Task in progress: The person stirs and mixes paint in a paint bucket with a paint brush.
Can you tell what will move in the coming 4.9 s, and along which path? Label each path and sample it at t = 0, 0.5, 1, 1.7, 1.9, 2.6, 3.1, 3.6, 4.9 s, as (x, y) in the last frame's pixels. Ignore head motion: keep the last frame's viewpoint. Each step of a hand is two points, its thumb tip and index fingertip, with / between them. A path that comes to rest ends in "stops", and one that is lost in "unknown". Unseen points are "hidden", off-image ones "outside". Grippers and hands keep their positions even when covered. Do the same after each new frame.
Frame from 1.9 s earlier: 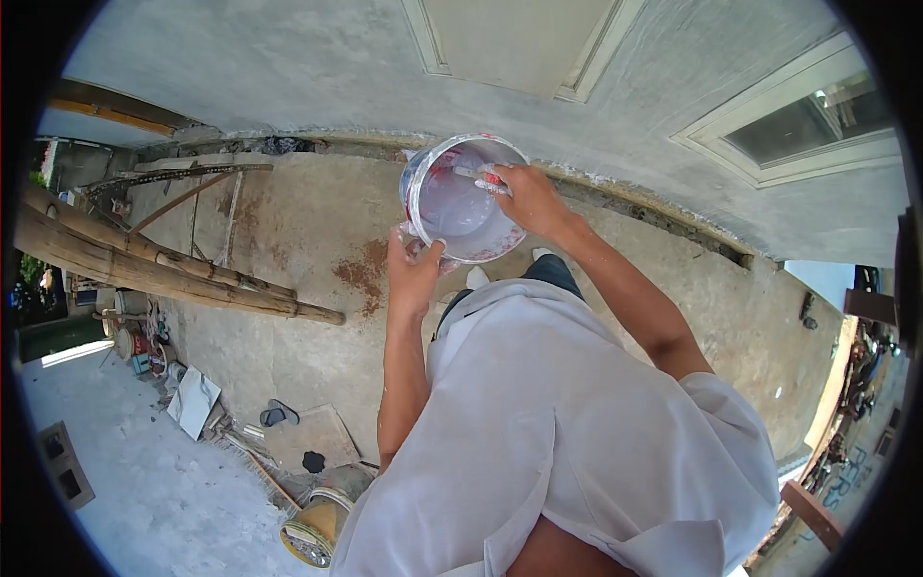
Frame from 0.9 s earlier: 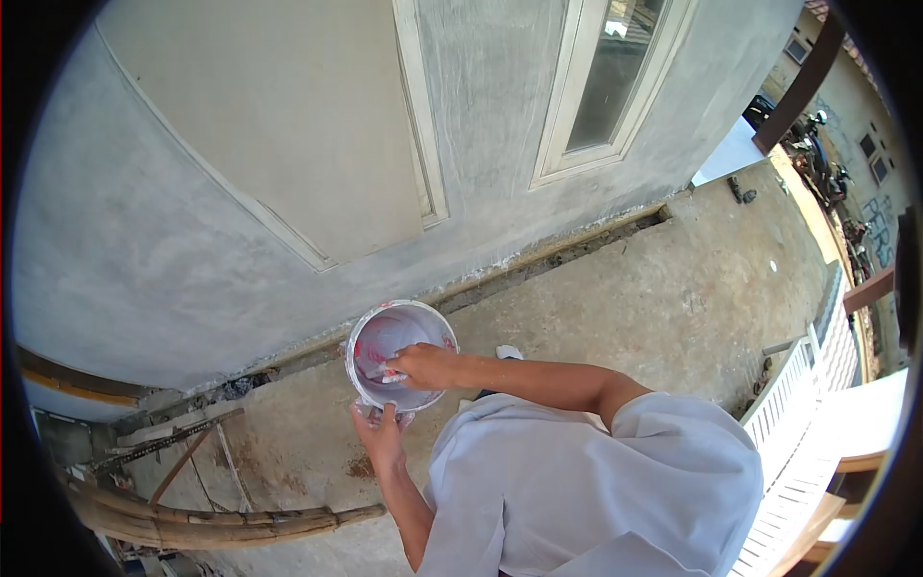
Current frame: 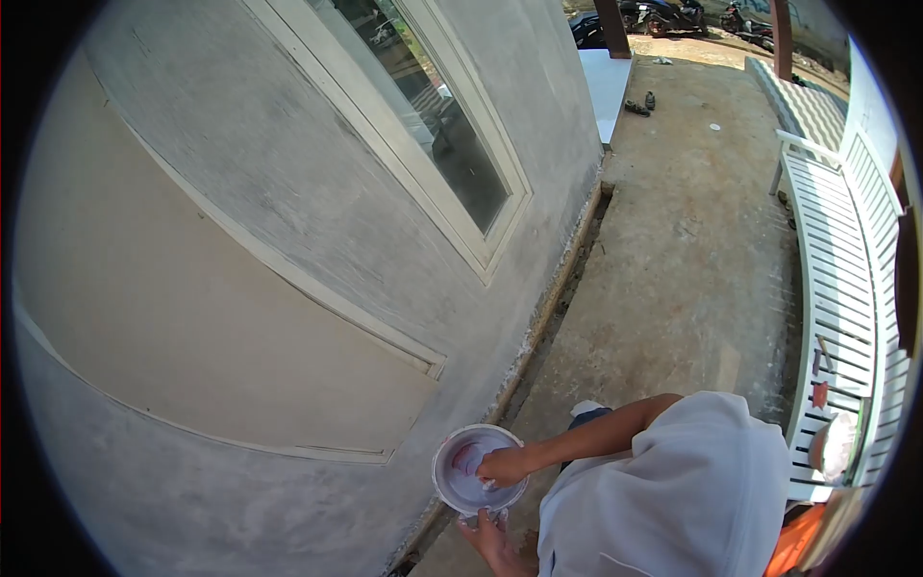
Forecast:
paint bucket with red and blue label: (479, 470) (533, 427) (656, 447) (759, 527) (778, 522) (816, 488) (816, 490) hidden hidden
paint brush: (483, 477) (555, 442) (686, 477) hidden hidden (806, 492) (814, 489) hidden hidden
left hand: (484, 510)/(460, 513) (525, 471)/(509, 462) (659, 496)/(645, 476) (754, 544)/(754, 532) (746, 531)/(745, 523) (693, 549)/(689, 542) (692, 550)/(688, 542) unknown
right hand: (496, 483)/(489, 480) (583, 460)/(580, 451) (719, 506)/(725, 494) (770, 565)/(769, 563) (784, 556)/(782, 555) (815, 515)/(810, 519) (818, 512)/(815, 525) unknown

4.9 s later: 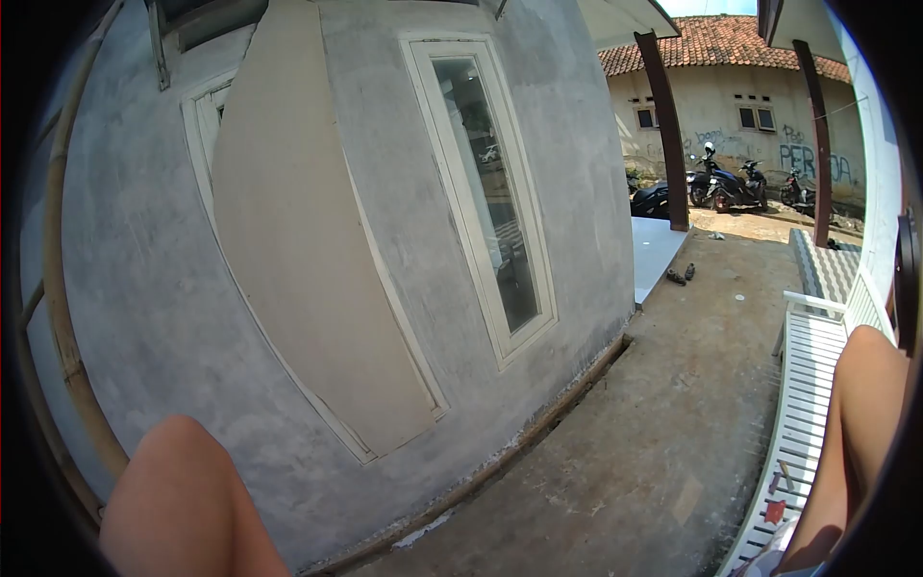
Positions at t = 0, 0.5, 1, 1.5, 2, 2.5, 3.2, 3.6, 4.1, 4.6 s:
paint bucket with red and blue label: hidden hidden hidden hidden hidden hidden hidden (706, 569) (607, 557) (549, 543)
paint brush: hidden hidden hidden hidden hidden hidden hidden (711, 567) (650, 560) (557, 534)
right hand: (659, 534)/(637, 501) (612, 556)/(579, 543) outside unknown

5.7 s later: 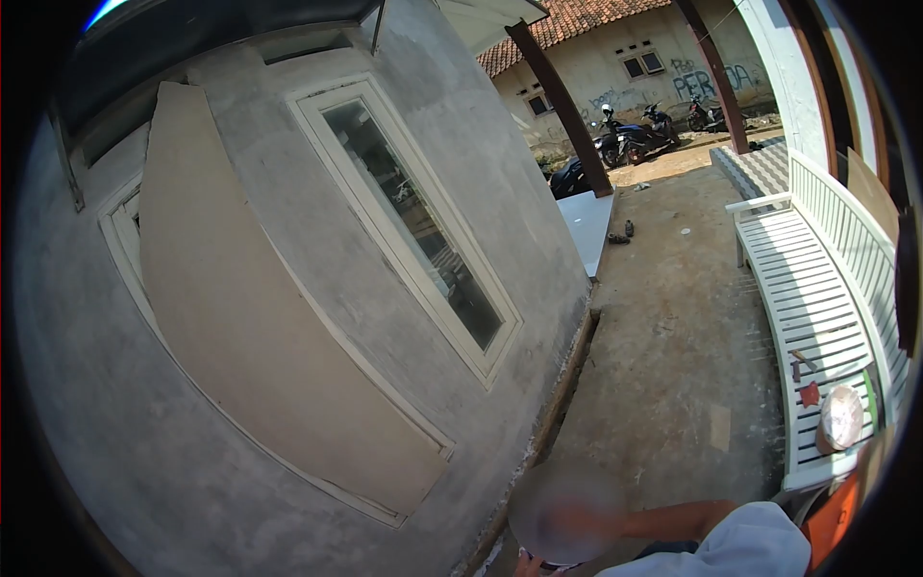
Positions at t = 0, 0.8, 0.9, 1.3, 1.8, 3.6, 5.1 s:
paint bucket with red and blue label: (564, 519) (562, 529) (559, 528) (562, 529) (559, 533) outside outside
paint brush: hidden (558, 520) (558, 523) (551, 543) (559, 523) hidden outside
left hand: (565, 562)/(548, 548) (558, 571)/(541, 557) (558, 571)/(541, 557) (559, 572)/(542, 558) (556, 576)/(539, 561) outside outside
right hand: (561, 528)/(555, 504) (568, 531)/(560, 523) (570, 535)/(565, 528) (557, 550)/(560, 543) (565, 530)/(564, 524) (537, 554)/(529, 545) outside

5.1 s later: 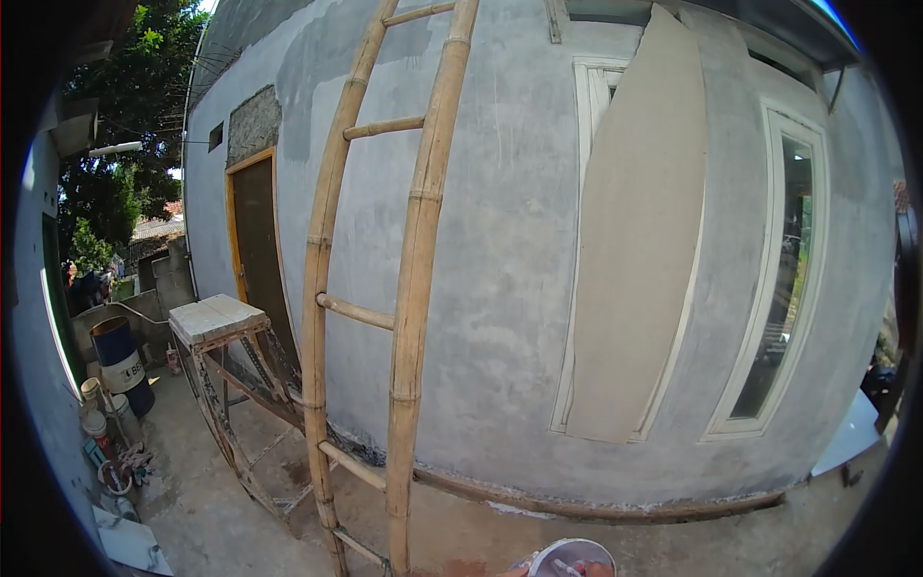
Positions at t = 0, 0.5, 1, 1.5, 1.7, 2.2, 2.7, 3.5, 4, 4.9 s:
paint bucket with red and blue label: (573, 563) outside outside outside outside (258, 544) (244, 503) (234, 497) (235, 502) (231, 490)
paint brush: (567, 570) outside outside outside outside (261, 541) (240, 501) (220, 494) (214, 487) (222, 491)
left hand: outside outside outside outside outside (236, 568)/(230, 550) (219, 518)/(217, 502) (203, 496)/(208, 483) (203, 497)/(207, 484) (200, 489)/(206, 477)
right hand: outside/(573, 574) outside outside outside outside (262, 550)/(265, 546) (244, 506)/(246, 504) (218, 498)/(224, 497) (211, 495)/(218, 494) (220, 498)/(226, 495)

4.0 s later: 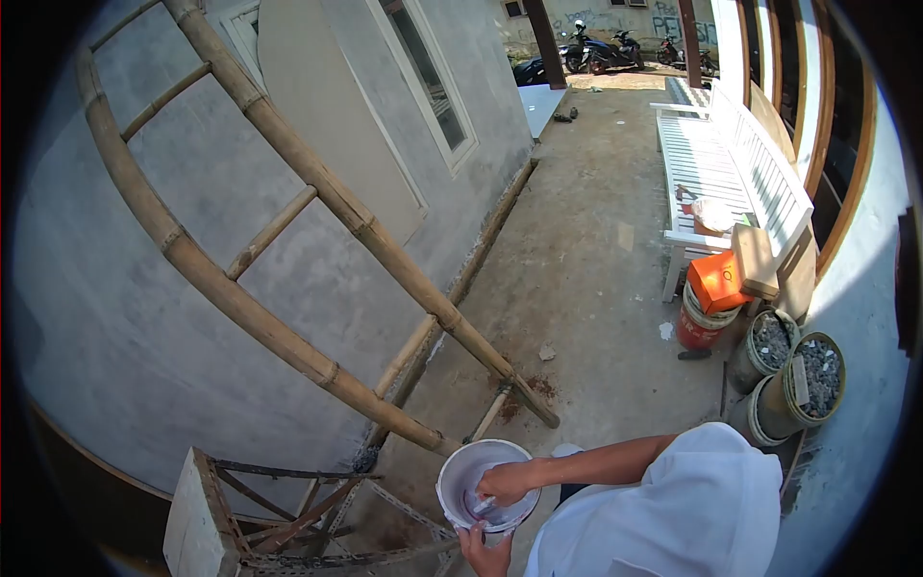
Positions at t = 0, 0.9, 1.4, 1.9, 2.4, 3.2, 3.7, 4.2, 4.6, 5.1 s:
paint bucket with red and blue label: (487, 486) (471, 492) (487, 486) (565, 451) (750, 369) (842, 363) stops
paint brush: (482, 503) (483, 487) (506, 466) (595, 434) (777, 366) (846, 373) hidden hidden hidden hidden
left hand: (505, 531)/(480, 526) (496, 534)/(470, 528) (507, 530)/(483, 521) (564, 497)/(546, 476) (612, 457)/(598, 441) (604, 470)/(593, 470) (586, 508)/(575, 509) outside outside outside
right hand: (498, 501)/(490, 497) (496, 485)/(486, 481) (526, 464)/(528, 447) (612, 442)/(614, 438) (787, 382)/(783, 383) (851, 374)/(846, 382) (830, 408)/(831, 415) (695, 460)/(698, 460) (636, 479)/(640, 474) (555, 486)/(559, 484)

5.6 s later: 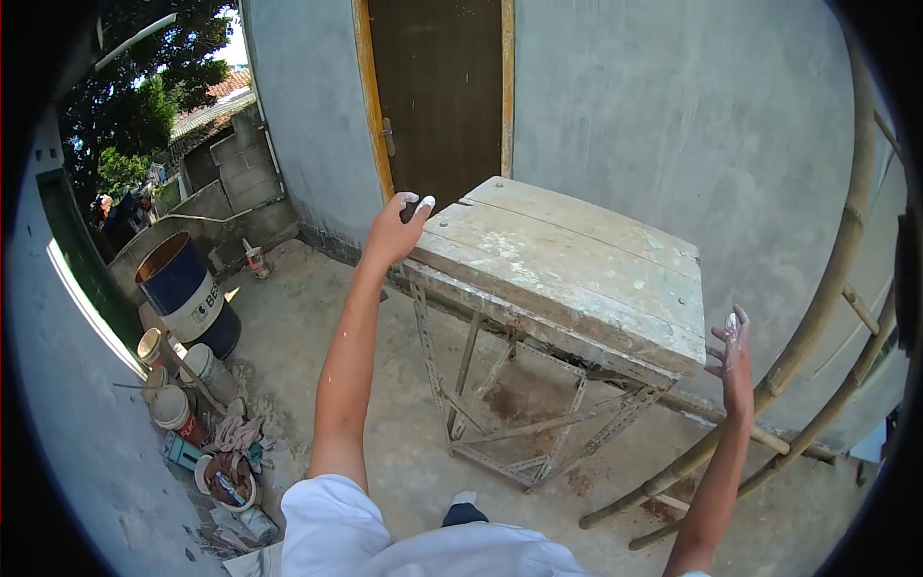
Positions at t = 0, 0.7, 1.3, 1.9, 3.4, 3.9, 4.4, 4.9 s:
metal-frame work stand with wooden top: (541, 339) (574, 351) (573, 349) (587, 353) (629, 413) stops
left hand: (427, 209)/(411, 203) (453, 216)/(445, 221) (434, 209)/(423, 213) (447, 210)/(445, 220) (660, 573)/(664, 569) outside outside outside
right hand: (728, 327)/(733, 313) (716, 321)/(724, 310) (723, 324)/(731, 338) (733, 320)/(745, 334) outside outside unknown

